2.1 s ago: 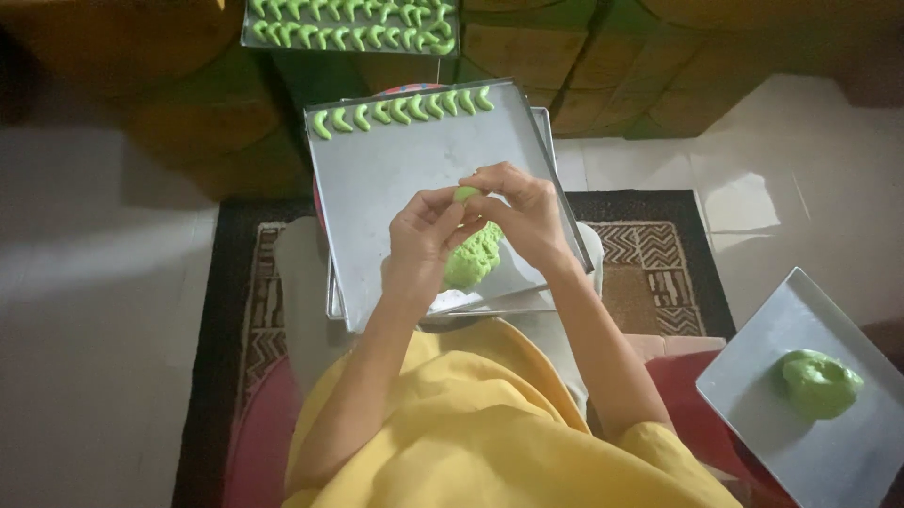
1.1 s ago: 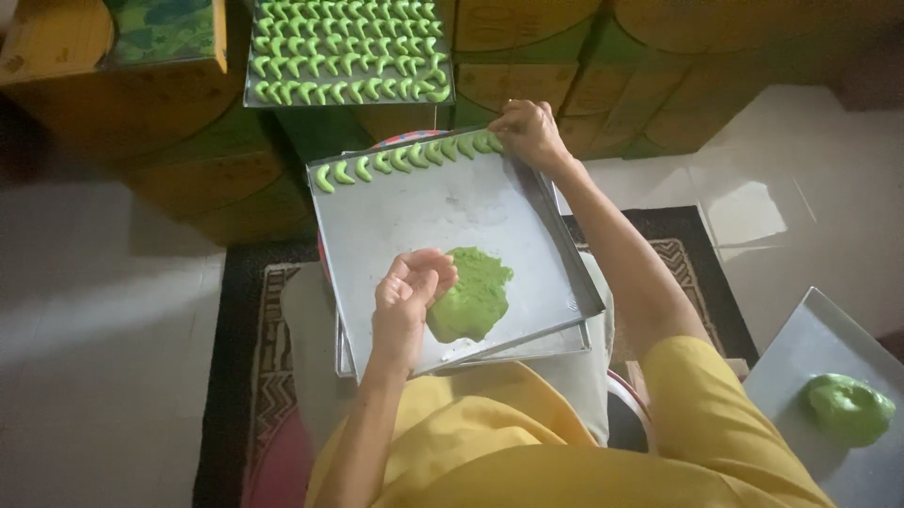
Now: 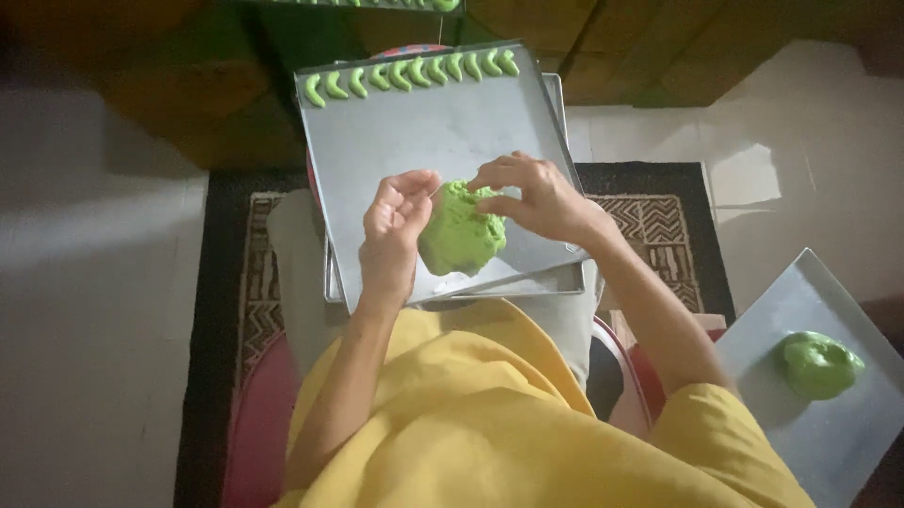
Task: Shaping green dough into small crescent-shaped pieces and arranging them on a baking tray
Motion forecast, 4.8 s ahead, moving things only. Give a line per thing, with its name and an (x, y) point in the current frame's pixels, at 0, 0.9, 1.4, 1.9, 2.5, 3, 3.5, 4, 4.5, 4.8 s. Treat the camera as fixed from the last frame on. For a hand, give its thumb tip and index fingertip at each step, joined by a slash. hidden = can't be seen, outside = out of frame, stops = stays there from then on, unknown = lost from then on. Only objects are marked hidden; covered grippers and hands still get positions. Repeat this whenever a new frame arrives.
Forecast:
small green dough crescent: hidden hidden hidden (482, 172) (457, 190) (464, 196) (462, 201) (456, 207) (451, 213) (447, 217)
left hand: (428, 198)/(429, 175) (448, 222)/(446, 181) (447, 220)/(451, 186) (448, 219)/(453, 187) (459, 204)/(460, 183) (463, 186)/(479, 170) (436, 184)/(484, 186) (429, 171)/(483, 144) (370, 159)/(457, 129) (389, 161)/(468, 132)
right hand: (476, 204)/(469, 186) (464, 182)/(468, 177) (474, 183)/(470, 179) (485, 176)/(478, 166) (460, 196)/(461, 181) (459, 199)/(457, 179) (458, 202)/(451, 182) (438, 272)/(425, 191) (446, 293)/(428, 206) (449, 283)/(440, 188)

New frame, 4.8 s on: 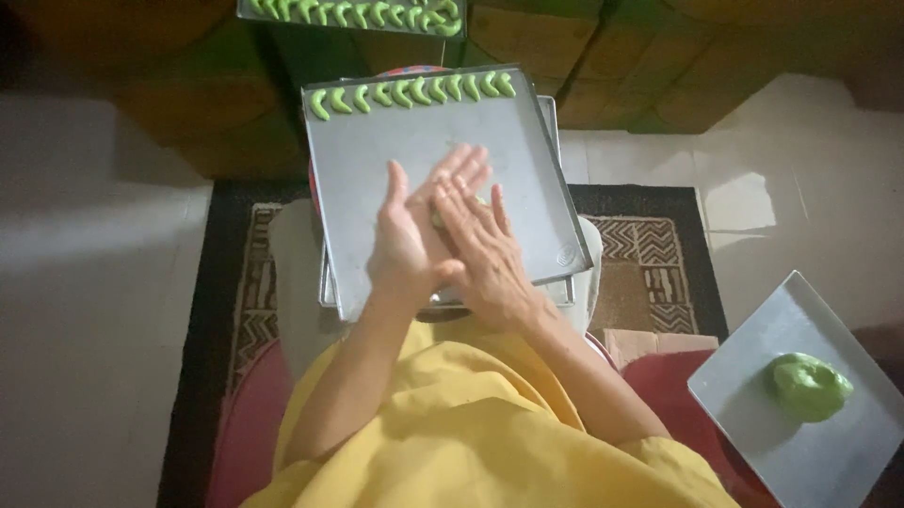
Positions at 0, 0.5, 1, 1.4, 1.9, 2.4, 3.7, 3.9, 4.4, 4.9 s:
small green dough crescent: (438, 219) (423, 235) (423, 236) (423, 237) (423, 239) hidden (457, 188) (487, 158) (537, 84) (514, 79)
left hand: (384, 165)/(461, 141) (355, 151)/(421, 117) (393, 168)/(450, 138) (388, 161)/(454, 135) (361, 149)/(420, 120) (388, 164)/(450, 139) (448, 191)/(459, 184) (435, 189)/(445, 175) (435, 209)/(440, 197) (429, 206)/(438, 193)
right hand: (437, 280)/(432, 191) (451, 315)/(421, 240) (442, 305)/(418, 219) (445, 304)/(420, 215) (445, 327)/(422, 243) (464, 288)/(417, 215) (457, 185)/(460, 165) (495, 155)/(498, 142) (538, 86)/(531, 67) (517, 72)/(506, 58)

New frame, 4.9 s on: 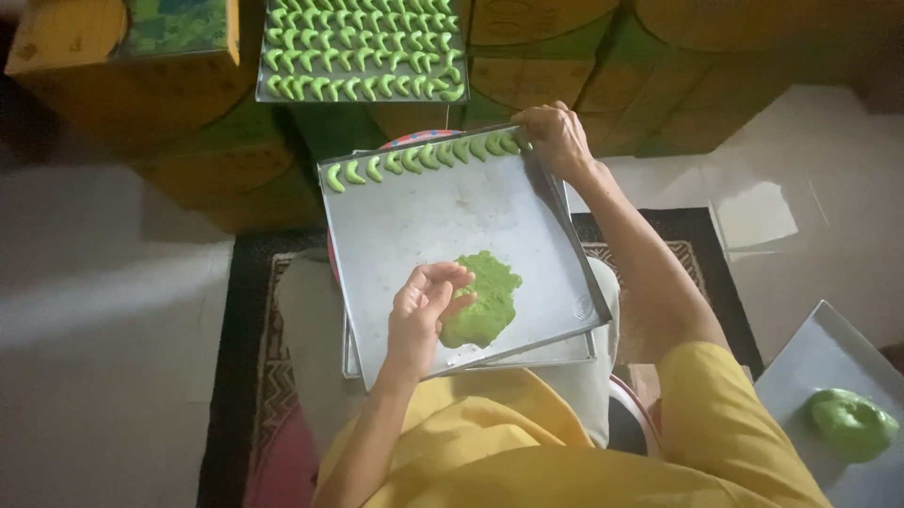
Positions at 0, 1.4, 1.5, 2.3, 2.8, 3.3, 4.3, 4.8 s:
small green dough crescent: hidden hidden hidden hidden hidden (487, 266) (486, 249) (454, 291)
left hand: (450, 281)/(458, 268) (438, 281)/(444, 266) (436, 282)/(441, 265) (444, 294)/(432, 267) (444, 297)/(439, 274) (441, 300)/(442, 273) (430, 268)/(438, 243) (428, 231)/(471, 208)
right hand: (525, 134)/(513, 122) (496, 228)/(487, 220) (479, 255)/(471, 245) (445, 297)/(456, 274) (465, 284)/(465, 276) (460, 274)/(465, 269) (491, 250)/(487, 241) (453, 292)/(454, 283)

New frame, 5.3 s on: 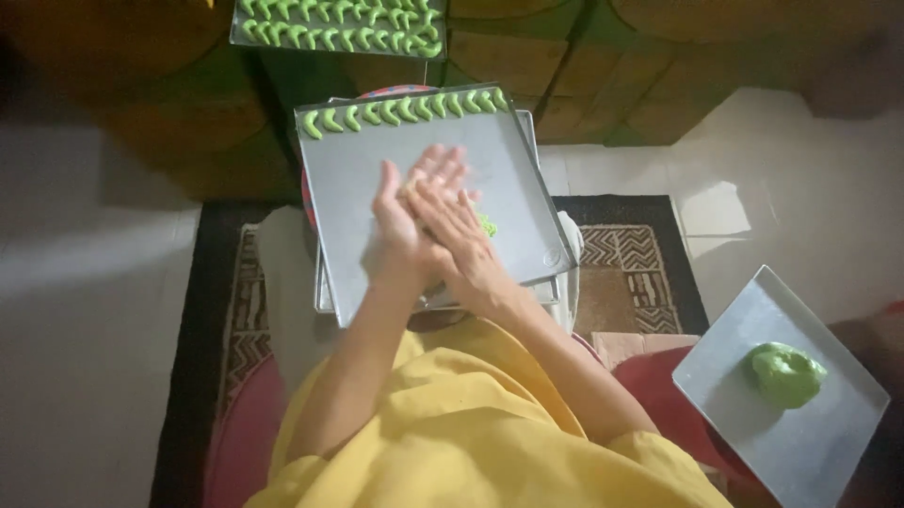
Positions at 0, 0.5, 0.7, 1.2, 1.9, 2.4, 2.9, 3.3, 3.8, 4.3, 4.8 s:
small green dough crescent: (412, 185) (415, 206) (417, 214) (420, 236) (402, 245) (412, 251) (416, 252) (418, 244) (427, 217) (421, 203) (378, 162)
left hand: (384, 166)/(434, 141) (365, 152)/(411, 125) (381, 167)/(434, 142) (374, 171)/(427, 149) (357, 169)/(415, 141) (368, 169)/(421, 142) (375, 170)/(431, 145) (376, 175)/(432, 151) (395, 178)/(429, 171) (416, 206)/(426, 206) (381, 216)/(392, 207)
right hand: (429, 253)/(407, 193) (433, 300)/(413, 217) (435, 290)/(415, 209) (469, 258)/(431, 197) (420, 289)/(402, 222) (454, 288)/(412, 238) (455, 281)/(409, 236) (451, 240)/(419, 204) (429, 216)/(430, 202) (425, 199)/(423, 186) (382, 156)/(382, 144)

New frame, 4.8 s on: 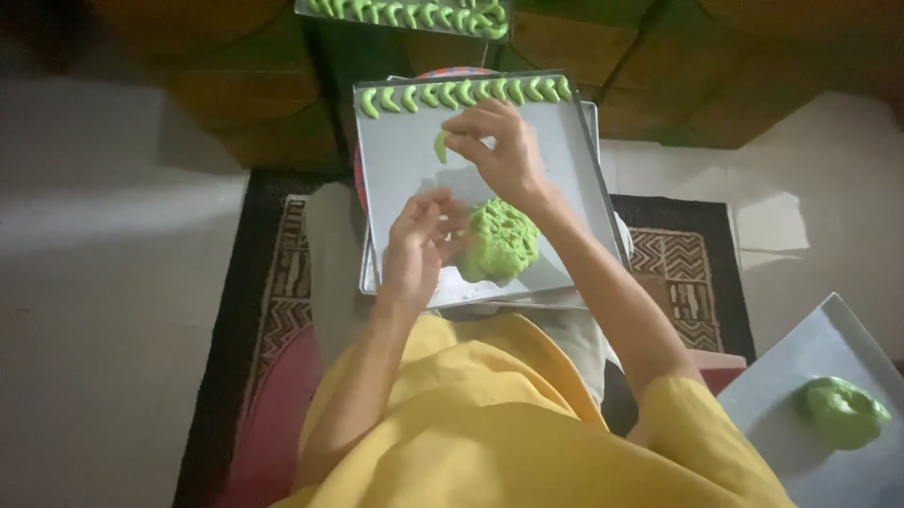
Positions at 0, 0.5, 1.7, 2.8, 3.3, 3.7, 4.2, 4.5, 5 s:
large lump of green dough: (497, 241) (497, 241) (497, 241) (513, 236) (504, 238) (507, 232) (503, 236) (546, 225) (548, 214)
small green dough crescent: (441, 145) (379, 129) (371, 134) stops
left hand: (437, 202)/(449, 194) (431, 219)/(444, 212) (431, 219)/(440, 211) (523, 267)/(504, 199) (501, 244)/(483, 190) (447, 203)/(440, 176) (456, 217)/(453, 191) stops
right hand: (444, 140)/(446, 127) (383, 120)/(387, 129) (417, 144)/(410, 145) (518, 217)/(518, 197) (505, 210)/(507, 187) (446, 300)/(437, 229) (465, 270)/(459, 236) (544, 226)/(547, 194) (534, 238)/(567, 180)

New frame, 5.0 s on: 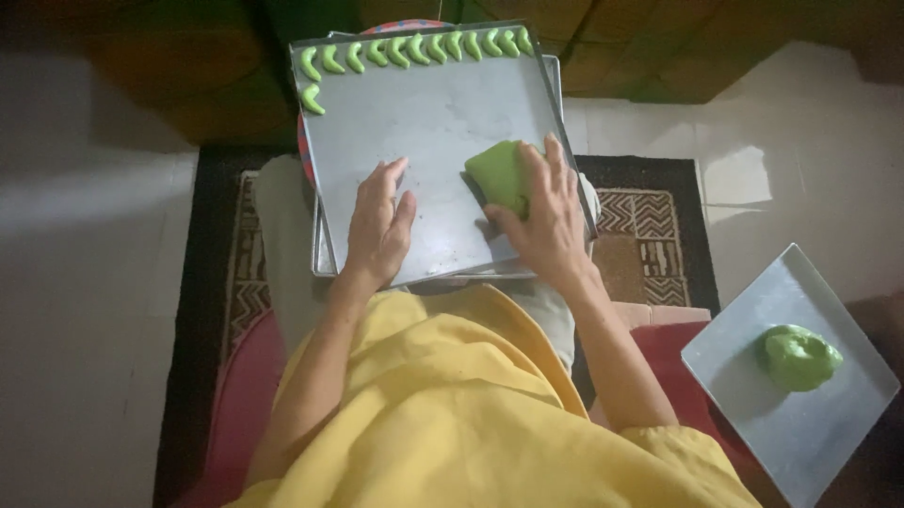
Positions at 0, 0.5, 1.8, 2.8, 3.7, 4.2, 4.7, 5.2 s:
large lump of green dough: (504, 181) (511, 179) (458, 217) (447, 221) stops
small green dough piece: hidden hidden (494, 183) (499, 176) (435, 212) (429, 212) (423, 212) (416, 212)
left hand: (410, 191)/(407, 162) (412, 190)/(414, 164) (453, 208)/(464, 183) (437, 198)/(457, 176) (400, 145)/(450, 122) (406, 151)/(456, 114) (390, 127)/(461, 95) (353, 121)/(422, 86)
right hand: (491, 207)/(522, 143) (534, 189)/(555, 124) (494, 183)/(488, 175) (496, 194)/(496, 168) (430, 211)/(432, 201) (406, 278)/(389, 181) (425, 272)/(410, 177) (446, 297)/(421, 214)

